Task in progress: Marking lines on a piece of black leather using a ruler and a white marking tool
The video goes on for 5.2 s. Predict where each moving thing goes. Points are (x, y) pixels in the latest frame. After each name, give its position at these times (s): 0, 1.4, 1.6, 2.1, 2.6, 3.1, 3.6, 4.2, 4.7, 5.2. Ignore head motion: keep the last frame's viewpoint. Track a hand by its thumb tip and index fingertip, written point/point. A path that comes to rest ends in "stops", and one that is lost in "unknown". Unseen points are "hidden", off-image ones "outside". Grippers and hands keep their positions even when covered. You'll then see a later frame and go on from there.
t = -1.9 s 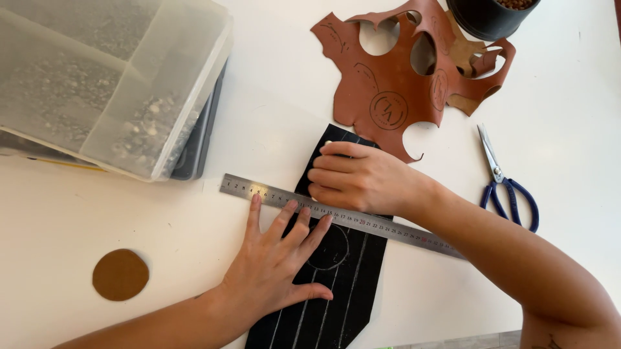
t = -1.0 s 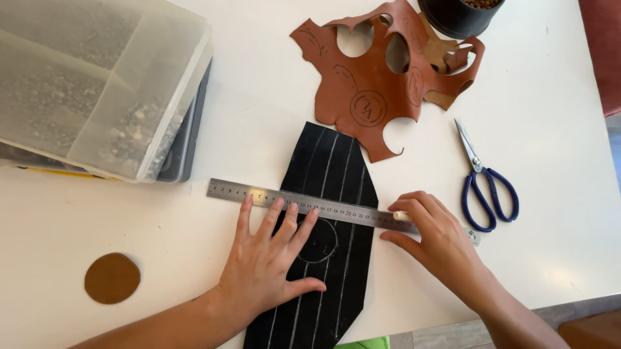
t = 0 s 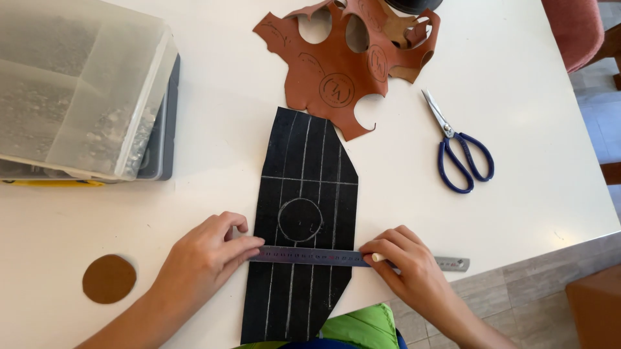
steel ruler: (342, 258) (318, 226) (318, 223) (317, 224) (317, 223) (317, 222) (317, 222) (318, 224) (318, 225) (313, 227)
white marking pen: (379, 258) (369, 230) (368, 228) (366, 231) (367, 232) (366, 232) (366, 233) (368, 232) (371, 234) (336, 285)
black leather piece: (302, 221) (289, 206) stops
left hand: (255, 248)/(259, 242) (263, 250)/(261, 231) (262, 253)/(262, 229) (259, 247)/(260, 225) (259, 246)/(260, 224) (258, 244)/(259, 224) (256, 244)/(262, 221) (254, 244)/(262, 223) (237, 238)/(260, 226) (242, 237)/(256, 232)
right hand: (366, 255)/(362, 253) (347, 222)/(344, 211) (347, 220)/(344, 209) (346, 224)/(343, 211) (348, 223)/(344, 211) (347, 222)/(343, 210) (347, 222)/(343, 210) (351, 221)/(344, 210) (363, 229)/(348, 209) (326, 289)/(332, 263)

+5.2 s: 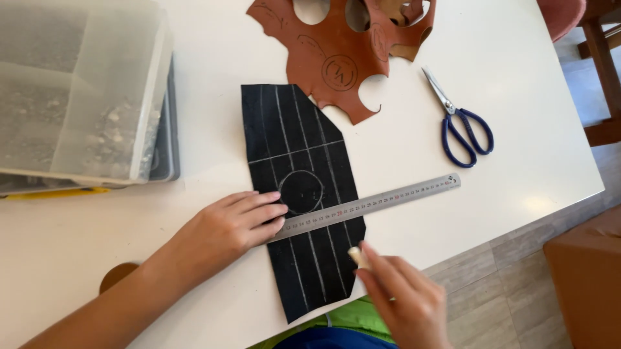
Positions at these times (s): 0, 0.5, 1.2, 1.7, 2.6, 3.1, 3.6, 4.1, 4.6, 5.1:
steel ruler: (337, 213) (333, 216) (334, 215) (337, 213) (339, 214) (336, 157) (331, 130) (328, 162) (335, 178) (335, 175)
white marking pen: (369, 268) (280, 258) (290, 251) (353, 238) (407, 189) (408, 128) (415, 108) (398, 132) (399, 143) (399, 155)
black leather piece: (303, 193) (303, 193) (303, 193) (303, 193) (303, 193) (303, 193) (306, 192) (314, 214) (317, 214) (308, 210)
left hand: (266, 230)/(279, 224) (275, 230)/(275, 227) (265, 221)/(275, 223) (262, 218)/(276, 223) (253, 253)/(225, 234) (235, 188)/(241, 176) (327, 253)/(320, 208) (317, 249)/(291, 194) (321, 251)/(269, 176) (320, 246)/(279, 193)
right hand: (358, 273)/(364, 247) (277, 256)/(276, 252) (288, 248)/(291, 254) (345, 236)/(352, 238) (393, 208)/(392, 190) (392, 139)/(394, 137) (401, 115)/(399, 117) (385, 141)/(382, 145) (380, 150)/(380, 154) (381, 153)/(368, 152)

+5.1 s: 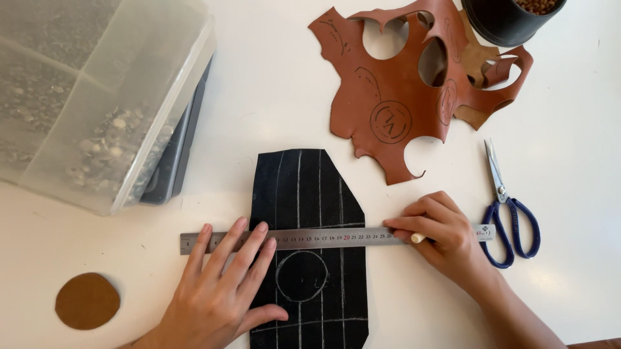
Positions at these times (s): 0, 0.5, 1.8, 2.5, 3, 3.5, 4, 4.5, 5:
steel ruler: (341, 238) (340, 239) (324, 234) stops
white marking pen: (420, 237) (408, 247) (390, 244) (391, 245) (390, 243) (388, 242) (310, 228) (272, 196) (315, 189)
left hand: (299, 315)/(272, 243) (298, 313)/(271, 245) (285, 308)/(255, 241) (284, 306)/(257, 234) (284, 303)/(258, 233) (282, 303)/(258, 237) (280, 298)/(273, 244) stops
right hand: (399, 225)/(386, 220) (373, 244)/(380, 225) (357, 240)/(362, 222) (358, 240)/(364, 223) (359, 237)/(364, 220) (358, 237)/(364, 223) (324, 222)/(304, 215) (266, 215)/(268, 214) (303, 217)/(304, 216)

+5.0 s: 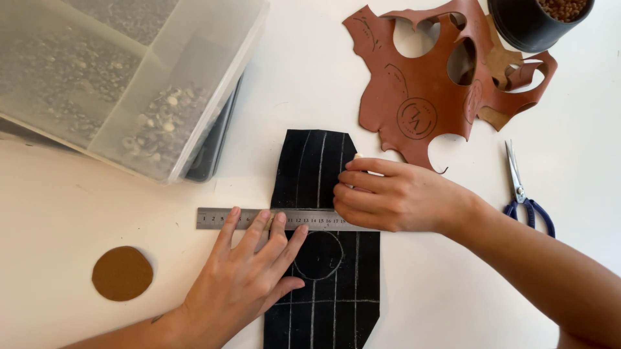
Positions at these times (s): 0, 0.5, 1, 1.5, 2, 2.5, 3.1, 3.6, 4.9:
steel ruler: (351, 224) (351, 222) (352, 220) (354, 197) (354, 198) (354, 199) stops
white marking pen: (353, 174) (397, 172) (424, 222) (427, 204) (429, 207) (428, 205) (430, 205) (428, 206) (280, 161)
left hand: (302, 280)/(304, 229) (300, 280)/(304, 228) (306, 283)/(307, 227) (303, 295)/(304, 187) (301, 296)/(295, 183) (299, 286)/(289, 186) (300, 281)/(293, 195) (300, 278)/(304, 204) (296, 276)/(298, 205)
right hand: (341, 200)/(341, 200) (386, 206)/(381, 203) (399, 238)/(404, 213) (397, 202)/(409, 192) (400, 205)/(409, 194) (399, 205)/(408, 193) (397, 205)/(409, 195) (399, 206)/(408, 195) (275, 167)/(276, 173)

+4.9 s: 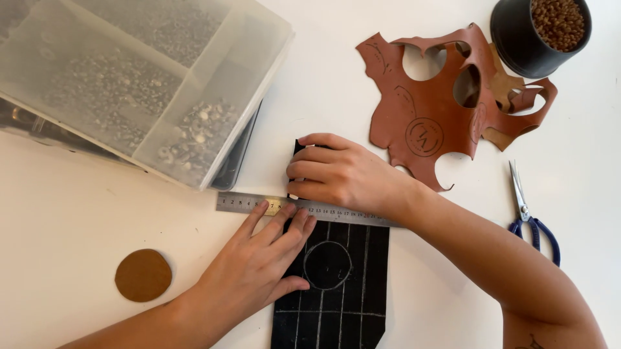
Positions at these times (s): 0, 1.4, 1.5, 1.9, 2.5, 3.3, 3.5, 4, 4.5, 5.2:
steel ruler: (366, 217) (364, 216) (364, 216) (364, 215) (362, 196) (374, 214) stops
white marking pen: (299, 174) (401, 172) (406, 171) (422, 218) (422, 202) (437, 220) stops
left hand: (307, 286)/(312, 217) (310, 280)/(314, 220) (310, 280)/(314, 220) (310, 279)/(316, 219) (309, 295)/(329, 232) (313, 320)/(335, 250) stops
right hand: (295, 180)/(295, 186) (392, 200)/(386, 201) (396, 199)/(392, 201) (401, 232)/(400, 203) (395, 201)/(406, 193) (410, 224)/(418, 210) stops

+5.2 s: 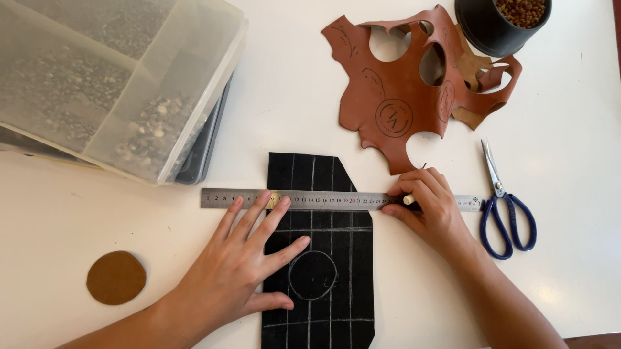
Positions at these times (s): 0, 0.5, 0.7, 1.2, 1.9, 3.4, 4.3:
steel ruler: (346, 201) (343, 202) (341, 207) (339, 208) (334, 206) (348, 184) (367, 189)
white marking pen: (410, 199) (354, 191) (288, 187) (268, 162) (326, 151) (387, 179) (402, 191)
left hand: (294, 309)/(306, 241) (294, 311)/(305, 242) (291, 310)/(305, 243) (291, 310)/(303, 242) (292, 308)/(305, 242) (293, 312)/(310, 242) (300, 293)/(293, 205)
right hand: (383, 206)/(393, 193) (377, 190)/(346, 186) (291, 180)/(281, 182) (253, 180)/(261, 185) (319, 189)/(316, 188) (365, 182)/(378, 176) (384, 193)/(384, 179)

